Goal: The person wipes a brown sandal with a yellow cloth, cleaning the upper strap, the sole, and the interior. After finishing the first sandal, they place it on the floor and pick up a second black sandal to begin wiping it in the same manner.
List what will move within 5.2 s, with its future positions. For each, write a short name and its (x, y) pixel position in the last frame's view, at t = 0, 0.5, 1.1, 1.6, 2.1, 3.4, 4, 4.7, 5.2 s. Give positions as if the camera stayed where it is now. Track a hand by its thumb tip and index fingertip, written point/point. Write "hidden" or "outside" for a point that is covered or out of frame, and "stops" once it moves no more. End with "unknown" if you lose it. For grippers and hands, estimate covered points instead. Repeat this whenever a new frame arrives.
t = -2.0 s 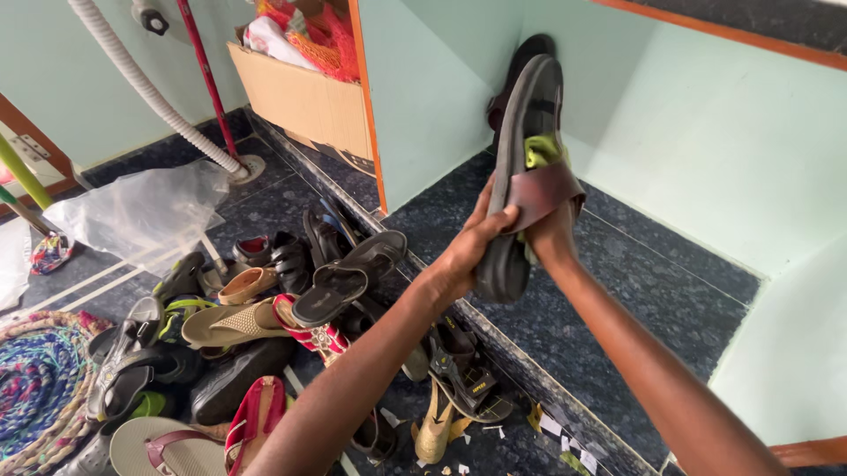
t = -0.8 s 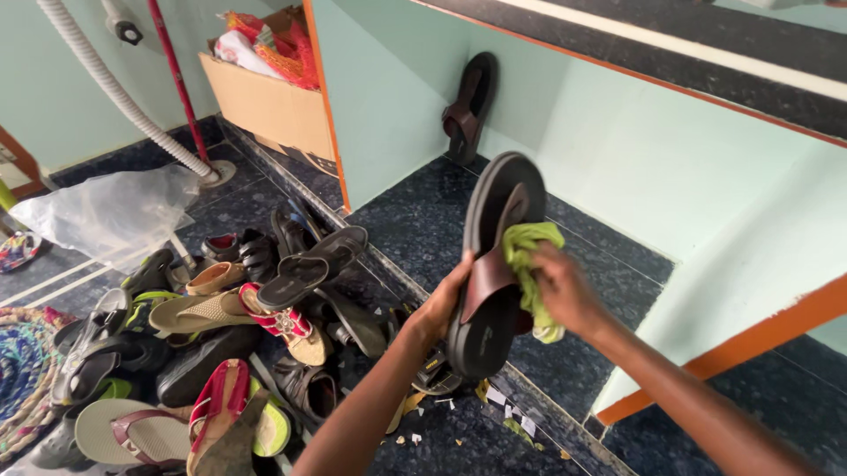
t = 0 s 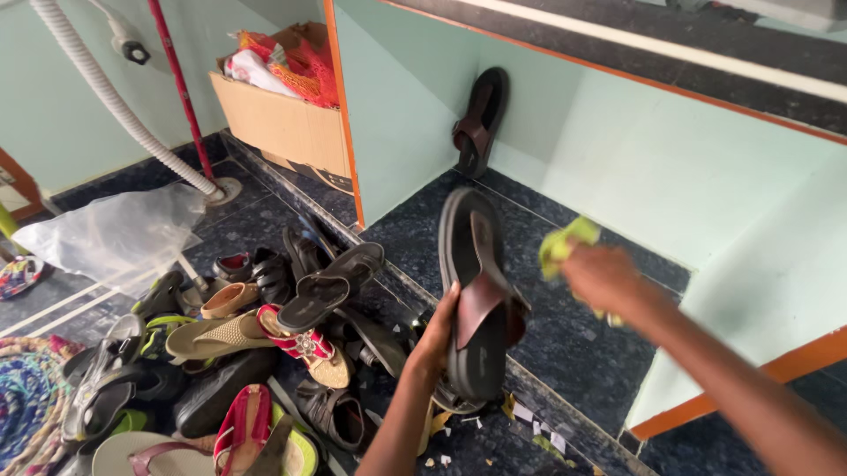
brown leather sandal with black sole: (479, 296) (474, 333) (429, 286) (449, 309) (429, 300) (497, 307) (487, 329) (463, 319) (472, 330)
yellow cloth: (566, 251) (442, 225) (424, 264) (434, 283) (521, 251) (468, 255) (557, 233) (488, 267) (514, 299)
left hand: (457, 284)/(478, 290) (459, 297)/(449, 282) (430, 298)/(441, 290) (417, 297)/(444, 287) (383, 303)/(415, 289) (448, 303)/(486, 301) (451, 323)/(478, 315) (425, 312)/(462, 306) (444, 321)/(472, 324)
right hand: (575, 275)/(565, 271) (425, 218)/(450, 180) (430, 293)/(439, 289) (451, 273)/(425, 269) (528, 199)/(533, 186) (487, 308)/(463, 283) (573, 258)/(561, 240) (504, 272)/(489, 253) (493, 244)/(476, 245)

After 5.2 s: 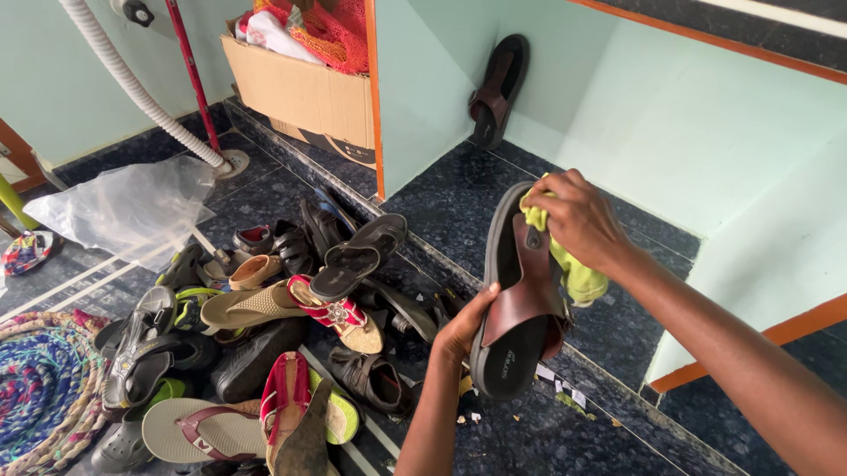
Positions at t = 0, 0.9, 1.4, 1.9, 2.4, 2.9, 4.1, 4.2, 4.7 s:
brown leather sandal with black sole: (520, 291) (520, 273) (504, 282) (504, 265) (488, 263) (461, 257) (437, 270) (438, 268) (445, 268)
yellow cloth: (569, 258) (511, 173) (517, 212) (536, 200) (505, 188) (462, 182) (495, 252) (498, 238) (484, 216)
left hand: (496, 282)/(517, 286) (510, 261)/(505, 245) (495, 259)/(499, 249) (496, 262)/(490, 243) (464, 264)/(482, 254) (423, 266)/(465, 255) (417, 283)/(451, 263) (421, 279)/(455, 259) (412, 261)/(442, 237)
right hand: (547, 205)/(529, 206) (517, 192)/(504, 170) (495, 259)/(482, 251) (525, 164)/(509, 144) (479, 154)/(466, 135) (428, 164)/(424, 137) (466, 237)/(466, 229) (461, 194)/(471, 188) (468, 178)/(429, 166)

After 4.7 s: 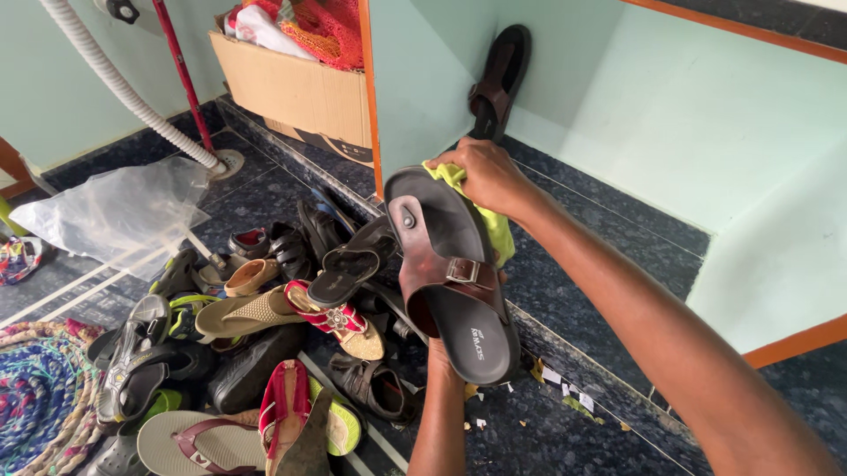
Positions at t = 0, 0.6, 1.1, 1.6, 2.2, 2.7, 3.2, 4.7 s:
brown leather sandal with black sole: (447, 272) (444, 258) (444, 224) (441, 200) (441, 200) (452, 207) (443, 194) (500, 233)
yellow cloth: (487, 218) (506, 256) (510, 240) (515, 272) (508, 273) (482, 283) (519, 209) (613, 265)
left hand: (412, 266)/(444, 241) (428, 262)/(454, 244) (419, 227)/(440, 211) (407, 201)/(427, 183) (415, 192)/(433, 181) (431, 209)/(436, 203) (458, 206)/(425, 192) (470, 233)/(504, 216)
right hand: (470, 179)/(430, 167) (501, 216)/(467, 207) (493, 210)/(478, 198) (513, 232)/(506, 221) (516, 258)/(506, 232) (469, 253)/(465, 240) (510, 153)/(511, 134) (616, 251)/(610, 228)

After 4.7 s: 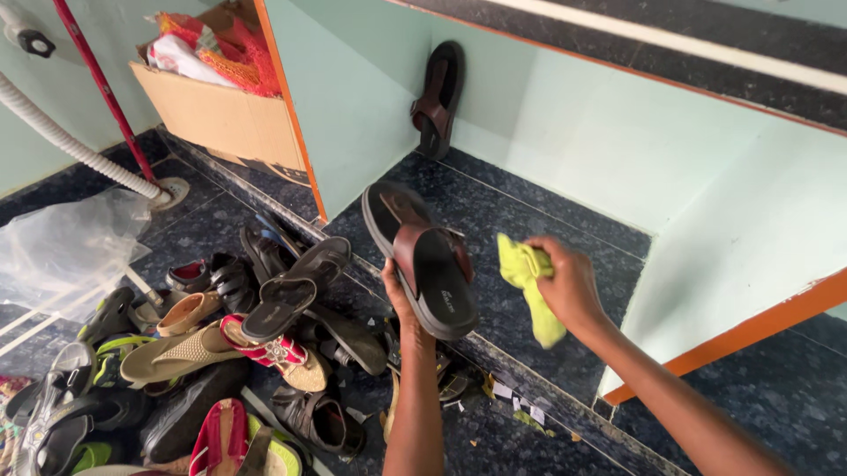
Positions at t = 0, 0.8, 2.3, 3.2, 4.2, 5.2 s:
brown leather sandal with black sole: (421, 259) (407, 258) (464, 259) (414, 240) (471, 258) (482, 275)
yellow cloth: (532, 284) (433, 311) (467, 291) (443, 274) (511, 207) (479, 242)
left hand: (387, 262)/(427, 241) (377, 268)/(407, 251) (444, 281)/(468, 270) (398, 242)/(419, 236) (445, 259)/(457, 251) (470, 246)/(474, 256)
right hand: (534, 271)/(526, 248) (464, 322)/(434, 318) (482, 299)/(466, 277) (444, 281)/(436, 264) (503, 224)/(506, 203) (500, 279)/(492, 266)

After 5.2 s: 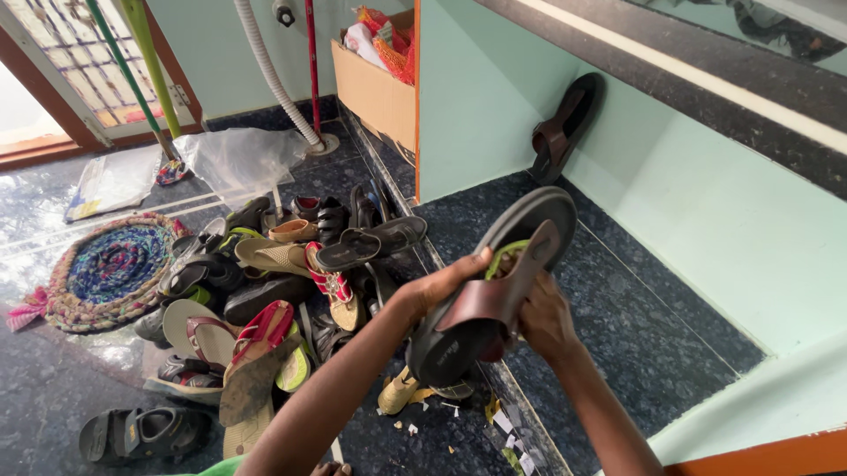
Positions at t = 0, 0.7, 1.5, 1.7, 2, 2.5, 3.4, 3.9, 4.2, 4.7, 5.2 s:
brown leather sandal with black sole: (492, 288) (492, 306) (502, 304) (501, 307) (506, 299) (503, 296) (485, 258) (493, 272) (493, 269) (487, 261) (502, 281)
yellow cloth: (504, 259) (585, 287) (583, 298) (597, 249) (568, 291) (561, 276) (576, 269) (513, 299) (574, 294) (523, 267) (527, 329)
left hand: (484, 254)/(499, 273) (504, 291)/(504, 262) (506, 286)/(507, 262) (509, 291)/(511, 261) (506, 304)/(510, 246) (494, 294)/(494, 259) (462, 232)/(492, 238) (493, 252)/(491, 233) (486, 245)/(490, 230) (456, 230)/(494, 245) (489, 236)/(511, 259)
right hand: (510, 301)/(506, 285) (605, 262)/(611, 250) (618, 270)/(628, 265) (579, 256)/(582, 246) (571, 259)/(568, 247) (571, 249)/(573, 236) (586, 222)/(593, 213) (497, 253)/(506, 255) (587, 239)/(578, 247) (519, 251)/(514, 237) (516, 318)/(507, 277)

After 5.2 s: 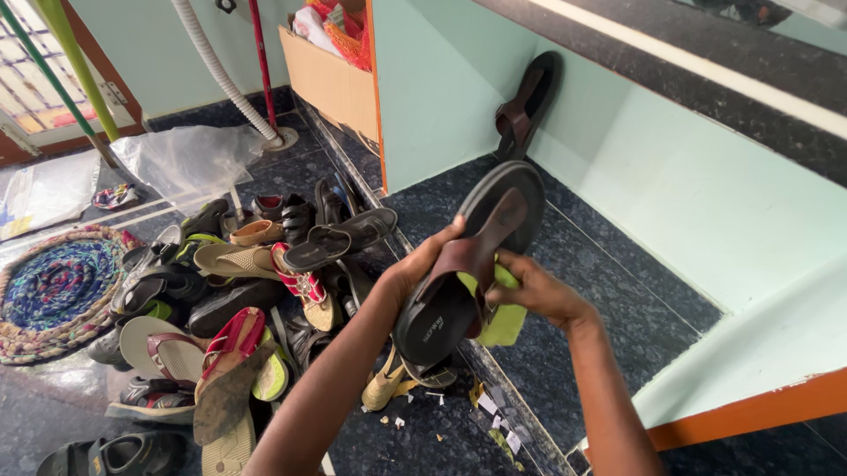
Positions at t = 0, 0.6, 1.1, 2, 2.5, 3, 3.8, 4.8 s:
brown leather sandal with black sole: (472, 262) (487, 246) (506, 254) (471, 252) (471, 238) (462, 219) (419, 216) (469, 251)
yellow cloth: (500, 307) (504, 300) (551, 318) (500, 280) (501, 257) (446, 255) (417, 293) (501, 247)
left hand: (456, 217)/(480, 239) (464, 236)/(446, 229) (475, 254)/(467, 221) (450, 264)/(421, 211) (450, 249)/(423, 216) (430, 234)/(418, 228) (390, 229)/(382, 231) (446, 271)/(432, 238)
right hand: (488, 297)/(477, 257) (514, 241)/(507, 218) (532, 295)/(529, 279) (514, 263)/(493, 240) (510, 262)/(500, 236) (441, 275)/(438, 255) (422, 284)/(408, 280) (509, 246)/(499, 229)

